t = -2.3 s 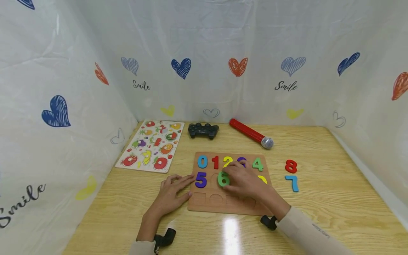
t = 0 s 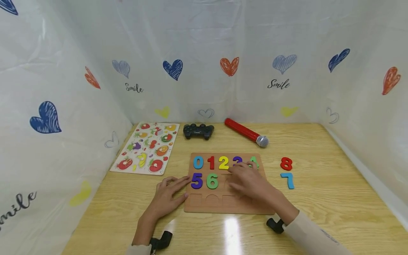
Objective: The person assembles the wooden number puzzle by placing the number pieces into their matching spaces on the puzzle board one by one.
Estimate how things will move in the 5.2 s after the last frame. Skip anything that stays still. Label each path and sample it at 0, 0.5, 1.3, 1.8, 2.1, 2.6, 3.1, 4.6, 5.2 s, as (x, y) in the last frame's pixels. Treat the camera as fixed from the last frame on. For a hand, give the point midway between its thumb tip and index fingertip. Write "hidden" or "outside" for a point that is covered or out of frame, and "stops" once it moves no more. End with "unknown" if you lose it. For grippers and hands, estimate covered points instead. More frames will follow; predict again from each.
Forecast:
right hand: (227, 180) (237, 180) (247, 180) (256, 181) (261, 180) (267, 179) (275, 179) (287, 182) (281, 180)

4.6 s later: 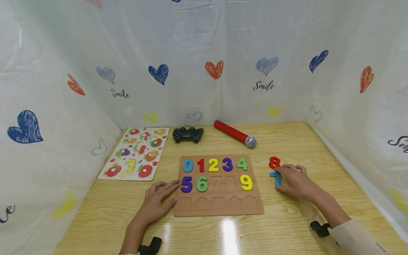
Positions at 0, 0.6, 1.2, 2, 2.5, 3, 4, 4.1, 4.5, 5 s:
blue number 7 piece: (277, 178) (271, 176) (260, 176) (248, 176) (241, 177) (235, 178) (222, 180) (221, 180) (218, 182) (216, 181)
right hand: (275, 180) (269, 179) (258, 179) (246, 180) (238, 180) (232, 180) (218, 182) (217, 183) (214, 185) (212, 185)

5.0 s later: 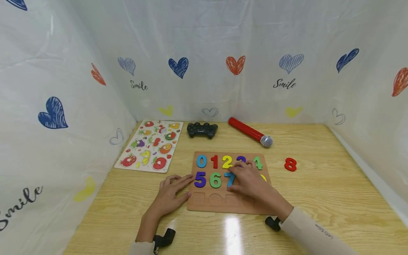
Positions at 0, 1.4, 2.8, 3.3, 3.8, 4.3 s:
right hand: (226, 182) (263, 171) (285, 167) (289, 164) (288, 166) (285, 169)

